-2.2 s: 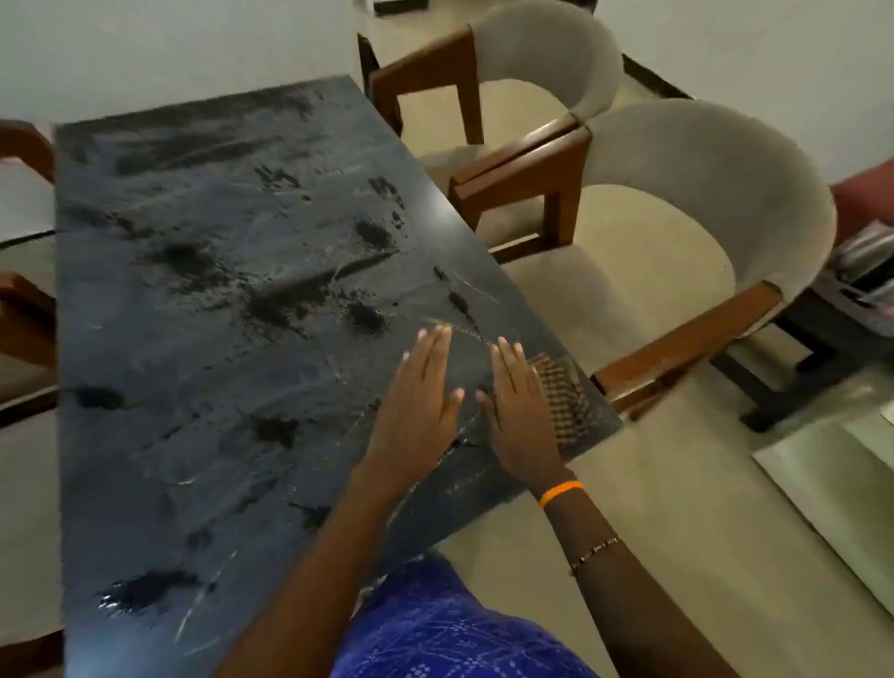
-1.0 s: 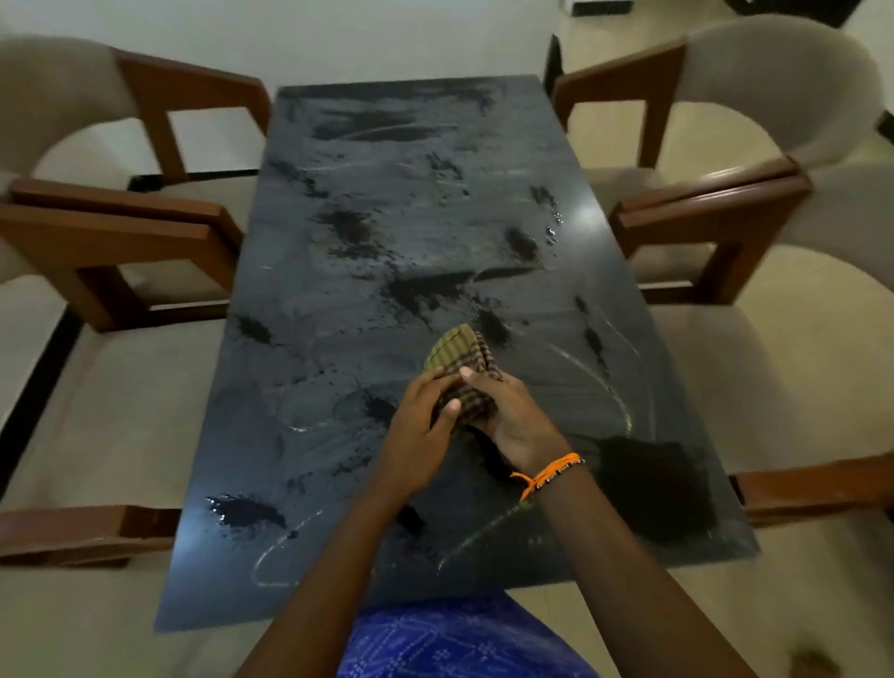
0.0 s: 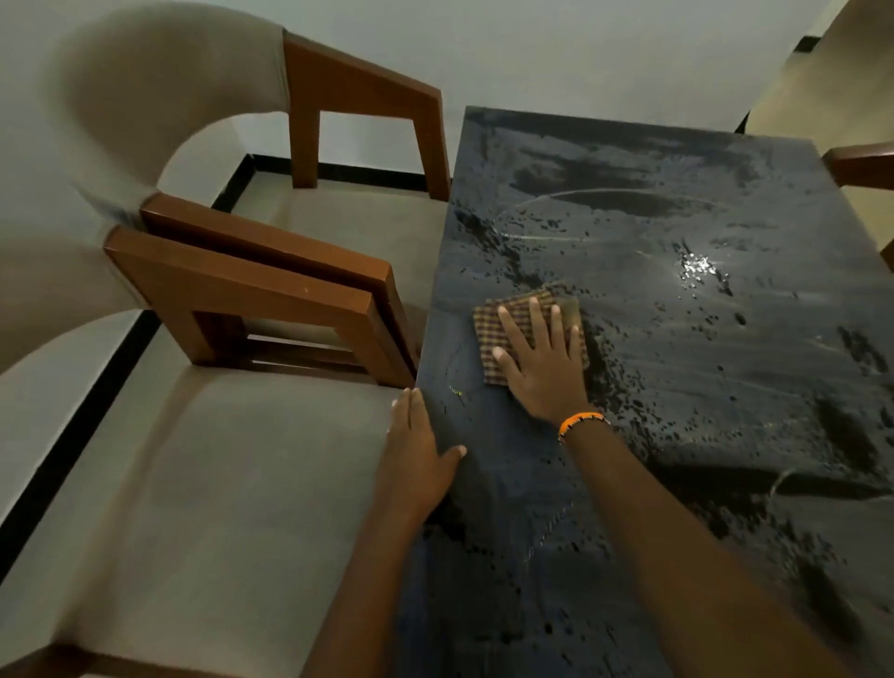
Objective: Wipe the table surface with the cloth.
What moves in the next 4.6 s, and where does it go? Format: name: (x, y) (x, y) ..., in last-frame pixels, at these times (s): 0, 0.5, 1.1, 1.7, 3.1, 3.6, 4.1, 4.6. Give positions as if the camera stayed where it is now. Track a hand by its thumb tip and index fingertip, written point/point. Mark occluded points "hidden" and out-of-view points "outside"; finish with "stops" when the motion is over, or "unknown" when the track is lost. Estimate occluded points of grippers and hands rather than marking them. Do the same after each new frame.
brown checkered cloth: (528, 335) (551, 316) (450, 305) (708, 342) (725, 323) outside outside outside
left hand: (462, 438)/(410, 378) (501, 422)/(446, 347) (501, 430)/(458, 354) (500, 433)/(448, 351) (733, 464)/(671, 374) (799, 505)/(749, 396) (795, 503)/(741, 402) (756, 511)/(695, 418)
right hand: (497, 351)/(506, 308) (527, 338)/(537, 293) (414, 335)/(409, 292) (668, 342)/(683, 305) (662, 345)/(658, 305) outside (817, 425)/(834, 381) outside

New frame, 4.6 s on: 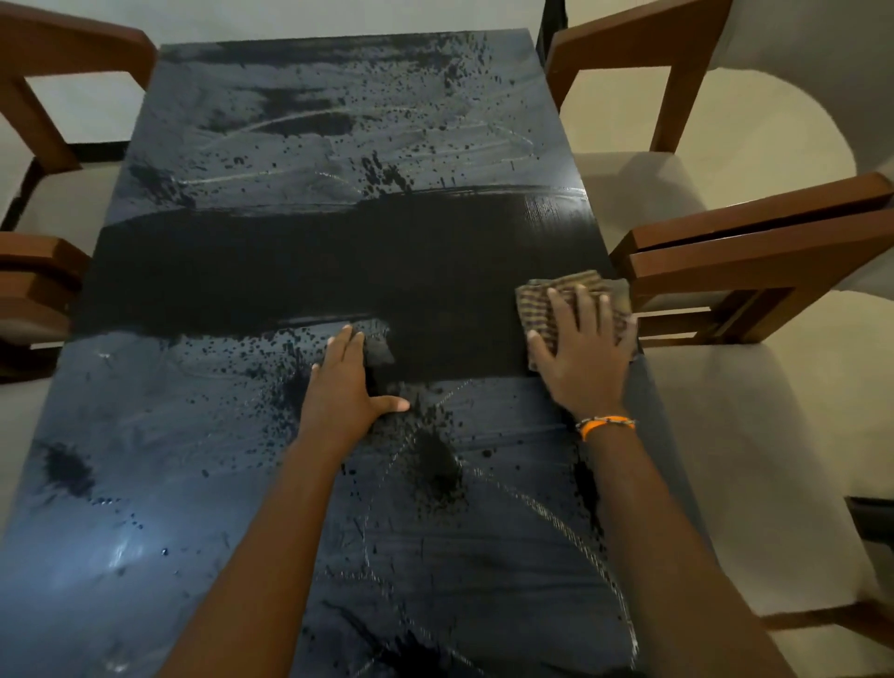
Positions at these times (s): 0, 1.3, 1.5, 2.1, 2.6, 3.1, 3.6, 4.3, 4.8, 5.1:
brown checkered cloth: (574, 319) (114, 296) (75, 383) (335, 366) (57, 446) (298, 405) (91, 463) (539, 430) (398, 402) (594, 413)
left hand: (407, 398)/(356, 327) (11, 461)/(1, 418) (7, 495)/outside (17, 488)/(23, 454) (2, 543)/(31, 499) outside/(25, 502) (7, 553)/(15, 520) (314, 513)/(316, 477) (334, 510)/(337, 480) (508, 542)/(503, 482)
right hand: (534, 333)/(556, 295) (70, 326)/(66, 276) (27, 433)/(21, 373) (283, 374)/(313, 325) (12, 504)/outside (243, 420)/(284, 367) (50, 519)/(37, 461) (490, 430)/(523, 383) (360, 442)/(356, 383) (552, 432)/(563, 374)

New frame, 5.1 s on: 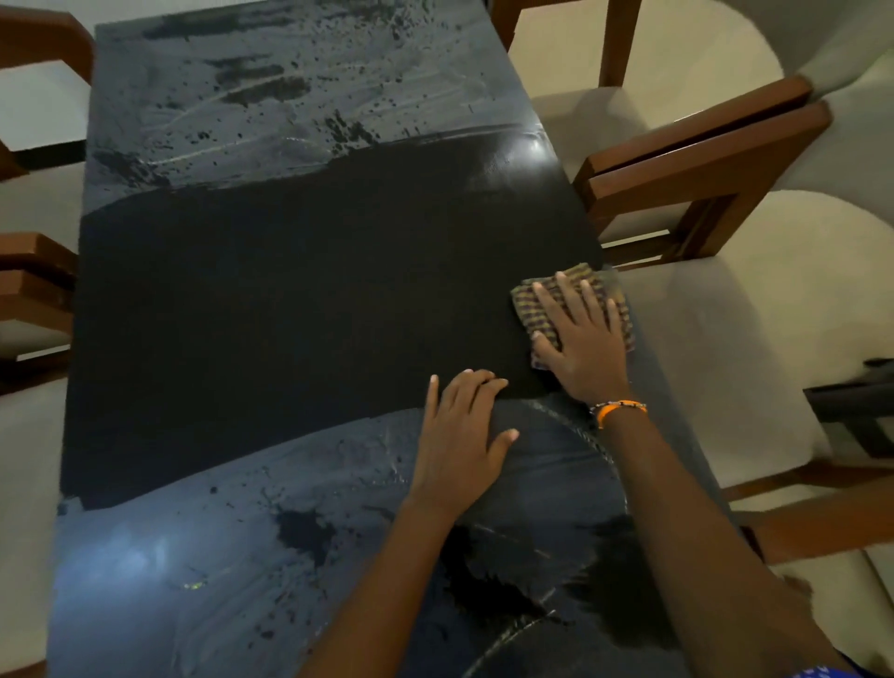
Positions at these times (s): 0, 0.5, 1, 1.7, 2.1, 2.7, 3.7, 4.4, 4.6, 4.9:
brown checkered cloth: (571, 315) (582, 256) (641, 411) (616, 349) (559, 212) (569, 238) (385, 398) (189, 415) (351, 360) (550, 324)
left hand: (512, 427)/(501, 380) (553, 435)/(535, 408) (550, 438)/(536, 408) (551, 389)/(523, 327) (534, 367)/(504, 300) (527, 364)/(502, 300) (275, 469)/(264, 420) (181, 529)/(125, 482) (296, 499)/(250, 443) (364, 482)/(310, 426)
right hand: (537, 337)/(541, 286) (552, 271)/(556, 226) (602, 432)/(607, 377) (578, 368)/(583, 319) (529, 232)/(532, 189) (539, 259)/(541, 214) (340, 428)/(347, 367) (165, 464)/(141, 412) (325, 393)/(313, 341) (513, 337)/(521, 289)

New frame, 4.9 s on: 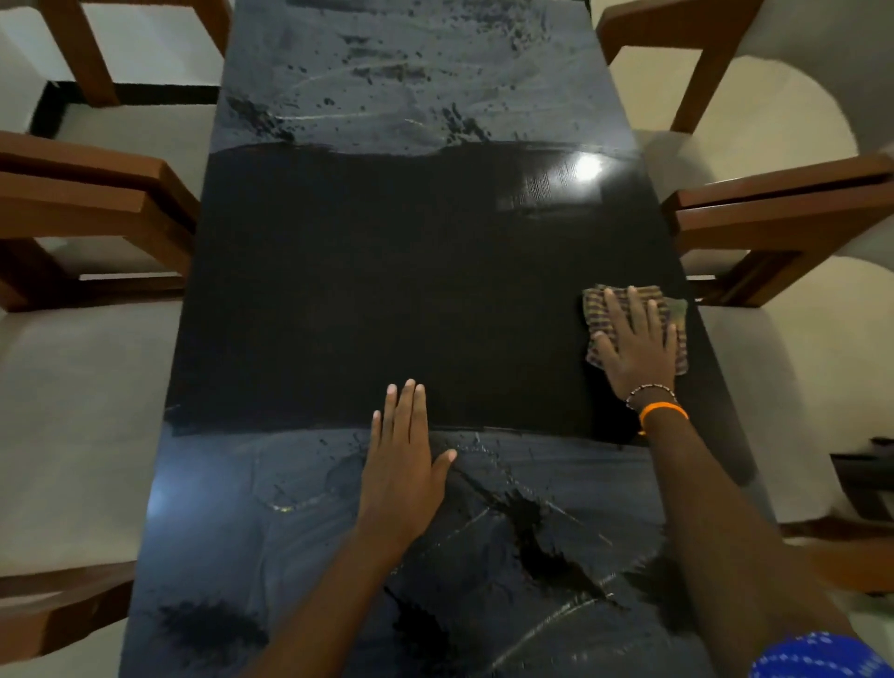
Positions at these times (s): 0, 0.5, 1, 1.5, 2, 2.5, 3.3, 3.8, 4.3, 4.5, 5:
brown checkered cloth: (634, 330) (496, 332) (203, 366) (434, 397) (181, 454) (385, 431) (281, 482) (686, 460) (510, 456) (624, 467) (717, 420)
left hand: (452, 439)/(414, 378) (391, 438)/(349, 381) (196, 500)/(125, 459) (216, 502)/(143, 449) (111, 519)/(151, 499) (135, 525)/(151, 501) (179, 538)/(180, 507) (491, 567)/(475, 517) (488, 572)/(468, 536) (567, 578)/(542, 537) (668, 635)/(624, 545)
right hand: (596, 336)/(610, 294) (454, 345)/(467, 297) (163, 419)/(151, 362) (396, 423)/(411, 364) (128, 510)/(125, 451) (354, 471)/(359, 401) (237, 530)/(215, 479) (637, 449)/(653, 406) (471, 497)/(455, 445) (585, 500)/(571, 446) (685, 416)/(694, 373)

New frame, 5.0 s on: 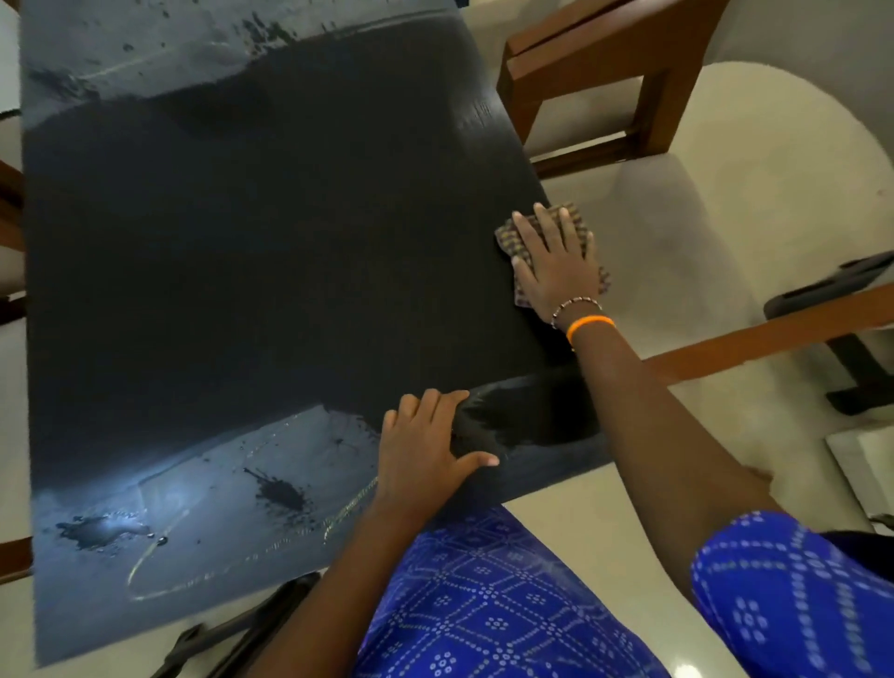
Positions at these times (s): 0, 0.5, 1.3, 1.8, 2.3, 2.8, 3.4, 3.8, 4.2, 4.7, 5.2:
brown checkered cloth: (550, 256) (617, 410) (598, 370) (425, 391) (290, 415) (262, 439) (57, 415) (60, 438) (85, 591) (313, 525) (168, 557)
left hand: (497, 449)/(463, 388) (500, 481)/(459, 380) (497, 477)/(457, 385) (360, 532)/(312, 447) (218, 593)/(140, 532) (135, 620)/(27, 580) (86, 635)/(52, 602) (66, 652)/(60, 608) outside/(96, 655) (153, 642)/(165, 623) (186, 635)/(214, 604)
right hand: (518, 261)/(521, 217) (579, 417)/(585, 366) (564, 377)/(572, 327) (377, 410)/(387, 354) (256, 448)/(242, 398) (215, 455)/(218, 398) (40, 454)/(6, 420) (37, 474)/(7, 433) (77, 663)/(36, 609) (300, 571)/(283, 502) (148, 617)/(110, 566)

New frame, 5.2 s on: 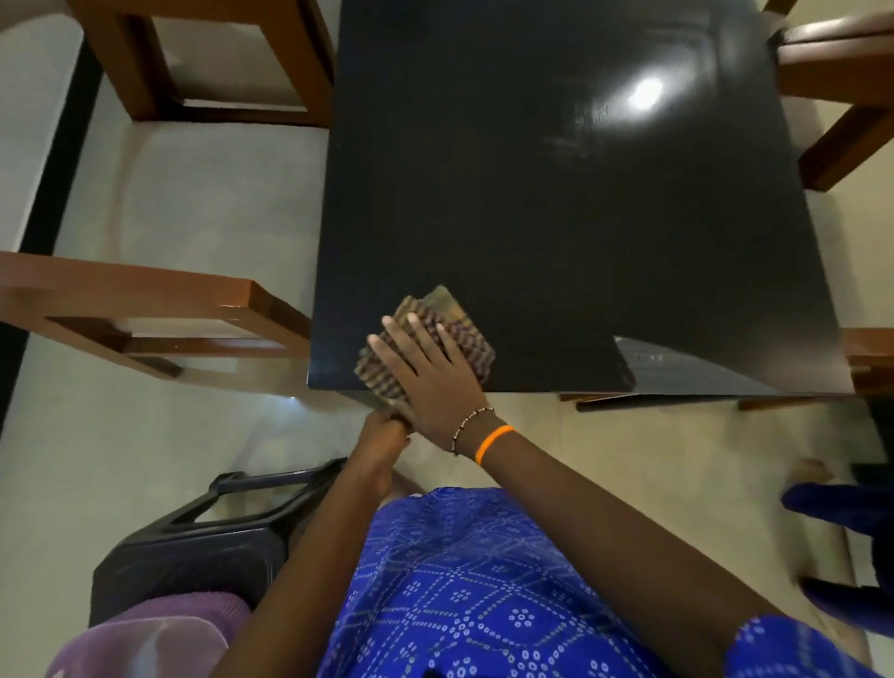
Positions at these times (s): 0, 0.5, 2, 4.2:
brown checkered cloth: (425, 348) (637, 352) (759, 377) (447, 376)
left hand: (407, 422)/(430, 407) (574, 424)/(581, 407) (649, 395)/(641, 399) (399, 443)/(408, 418)
right hand: (393, 391)/(377, 337) (620, 403)/(607, 337) (734, 408)/(732, 356) (461, 419)/(446, 367)

